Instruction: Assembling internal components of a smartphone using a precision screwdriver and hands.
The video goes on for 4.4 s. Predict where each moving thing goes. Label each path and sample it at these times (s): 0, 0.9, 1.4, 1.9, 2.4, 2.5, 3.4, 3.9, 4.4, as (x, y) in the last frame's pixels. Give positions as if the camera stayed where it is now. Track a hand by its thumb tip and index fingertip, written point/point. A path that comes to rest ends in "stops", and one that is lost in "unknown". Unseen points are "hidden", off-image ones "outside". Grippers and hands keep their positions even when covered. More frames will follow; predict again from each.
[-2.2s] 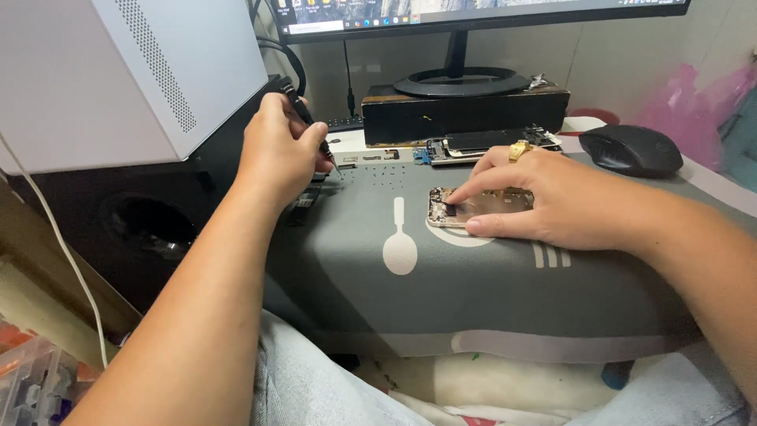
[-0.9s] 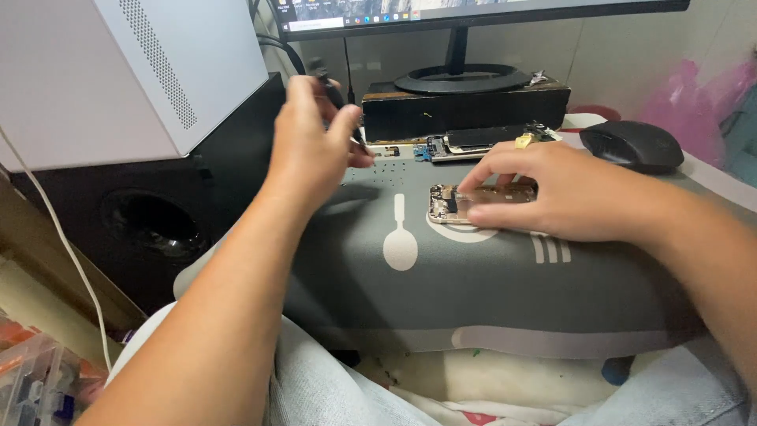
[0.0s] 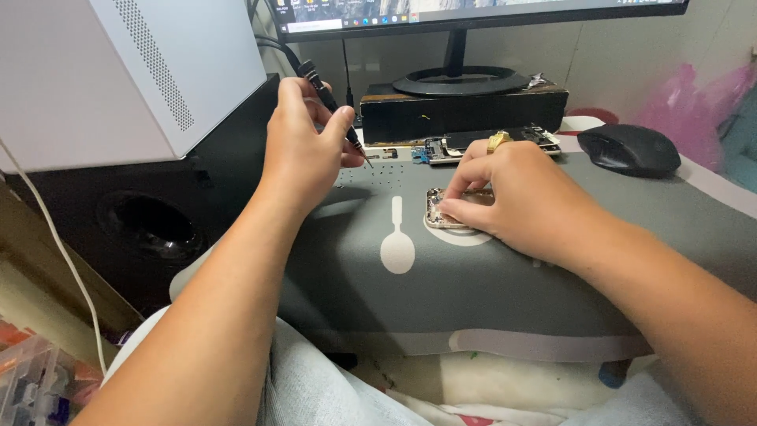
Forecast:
black precision screwdriver: (335, 109) (376, 109) (447, 189) stops
rose gold phone back housing: (485, 201) (509, 224) (521, 225) stops
left hand: (346, 108)/(326, 97) (375, 126)/(368, 121) (457, 189)/(453, 195) (457, 189)/(451, 196) (458, 189)/(452, 196) (456, 188)/(452, 197) (463, 189)/(449, 179) (470, 186)/(450, 183) (472, 189)/(454, 191)
right hand: (441, 209)/(450, 214) (505, 199)/(509, 210) (514, 197)/(497, 196) stops

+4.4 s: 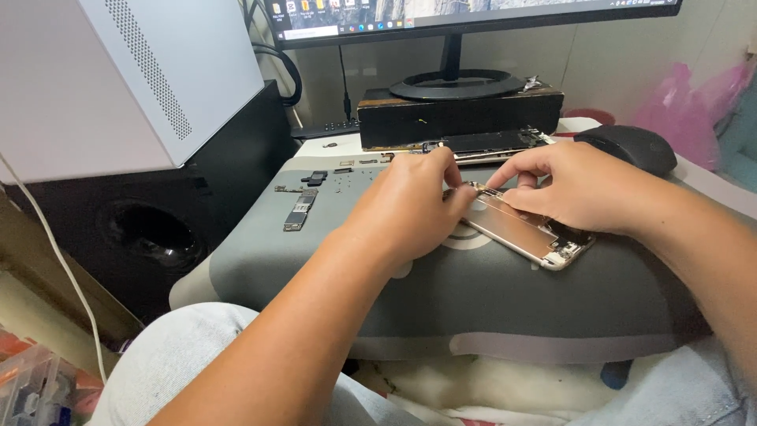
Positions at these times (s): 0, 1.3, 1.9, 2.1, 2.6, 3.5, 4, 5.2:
left hand: (469, 191)/(451, 194) (457, 182)/(452, 193) (456, 183)/(453, 195) (453, 180)/(452, 196) (448, 177)/(441, 200) (465, 194)/(452, 191) (472, 191)/(450, 185) (316, 190)/(351, 197)

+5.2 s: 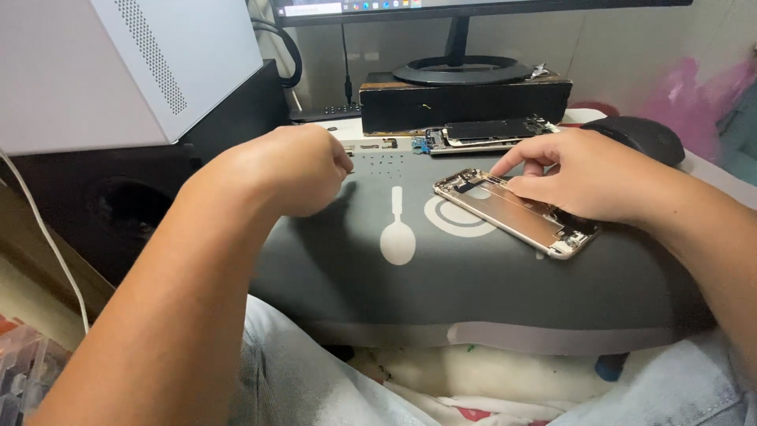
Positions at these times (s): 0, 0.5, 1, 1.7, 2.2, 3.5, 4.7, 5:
black precision screwdriver: hidden hidden (391, 136) (459, 187) (459, 186) (483, 188) hidden hidden
left hand: (317, 173)/(352, 182) (342, 174)/(331, 209) (396, 146)/(402, 138) (469, 187)/(461, 193) (472, 188)/(462, 194) (470, 173)/(467, 193) (475, 183)/(471, 192) (479, 187)/(472, 193)

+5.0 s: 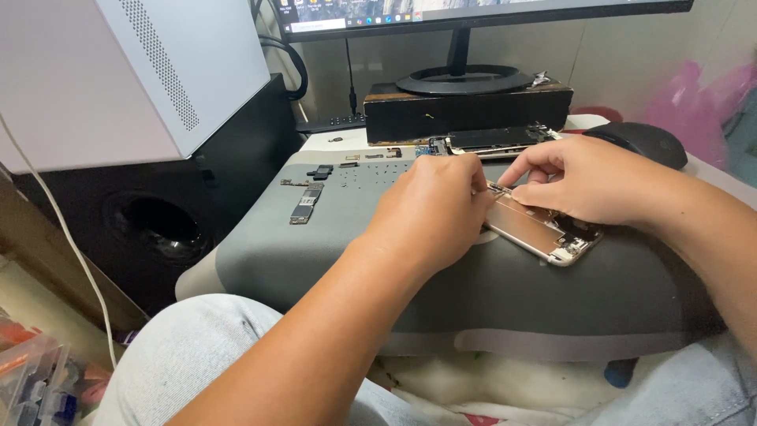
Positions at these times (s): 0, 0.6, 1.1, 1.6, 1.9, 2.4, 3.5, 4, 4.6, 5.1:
black precision screwdriver: hidden hidden hidden hidden (352, 127) (441, 174) (291, 170) (282, 164) (432, 165) (428, 171)
black flex cable: (467, 194) (467, 194) (467, 194) (467, 194) (464, 198) (466, 196) (326, 198) (319, 196) stops
left hand: (480, 195)/(474, 201) (402, 187)/(423, 189) (314, 219)/(320, 232) (318, 215)/(323, 239) (353, 141)/(349, 164) (442, 195)/(432, 211) (314, 200)/(295, 217) (303, 194)/(284, 185) (429, 175)/(440, 161) (442, 169)/(444, 167)
right hand: (518, 196)/(504, 195) (519, 194)/(501, 195) (515, 194)/(501, 195) (516, 193)/(500, 195) (510, 193)/(495, 197) (506, 191)/(488, 197) (509, 188)/(494, 195) (509, 187)/(494, 195) (537, 177)/(524, 198) (528, 195)/(512, 208)

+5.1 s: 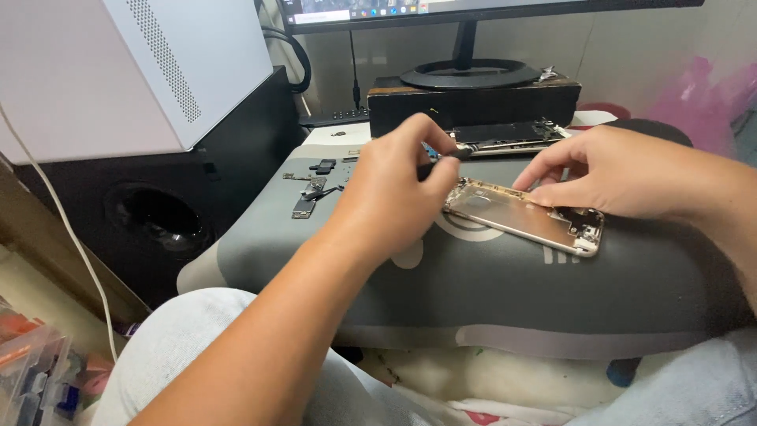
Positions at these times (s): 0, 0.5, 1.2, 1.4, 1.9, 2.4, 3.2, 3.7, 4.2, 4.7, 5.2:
black precision screwdriver: (433, 167) (432, 89) (401, 112) (437, 120) (460, 134) (474, 131) (483, 127) (484, 127) (486, 128) (471, 121) (350, 92)
rose gold phone back housing: (523, 217) (511, 216) (517, 201) (508, 210) (506, 221) stops
left hand: (447, 164)/(449, 163) (428, 72)/(430, 87) (384, 71)/(365, 62) (434, 73)/(407, 63) (464, 92)/(439, 80) (479, 95)/(467, 73) (476, 118)/(489, 68) (493, 127)/(493, 67) (493, 136)/(500, 64) (473, 127)/(466, 56) (357, 92)/(351, 78)
right hand: (533, 193)/(517, 205) (508, 193)/(496, 200) (519, 172)/(511, 171) (505, 185)/(494, 184) (495, 196)/(508, 186) (494, 198)/(507, 187) (496, 197)/(507, 187) stops

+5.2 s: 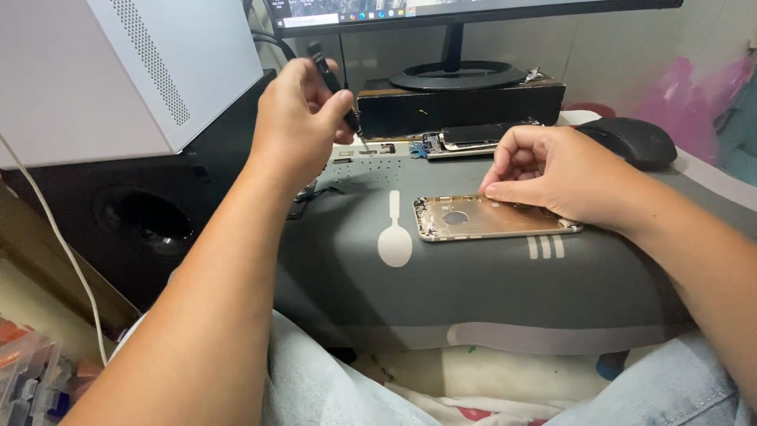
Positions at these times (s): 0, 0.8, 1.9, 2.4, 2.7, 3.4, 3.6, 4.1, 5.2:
black precision screwdriver: (338, 95) (344, 123) (469, 177) (490, 199) (494, 202) stops
rose gold phone back housing: (496, 218) (496, 217) (519, 211) (524, 212) stops
left hand: (345, 94)/(339, 81) (352, 113)/(337, 110) (473, 176)/(468, 185) (501, 195)/(491, 208) (507, 196)/(496, 209) (508, 198)/(498, 212) (508, 197)/(496, 213) (507, 198)/(497, 213) (509, 198)/(496, 205)
right hand: (486, 193)/(499, 188) (488, 192)/(498, 189) (543, 196)/(540, 208) (560, 205)/(535, 205) stops

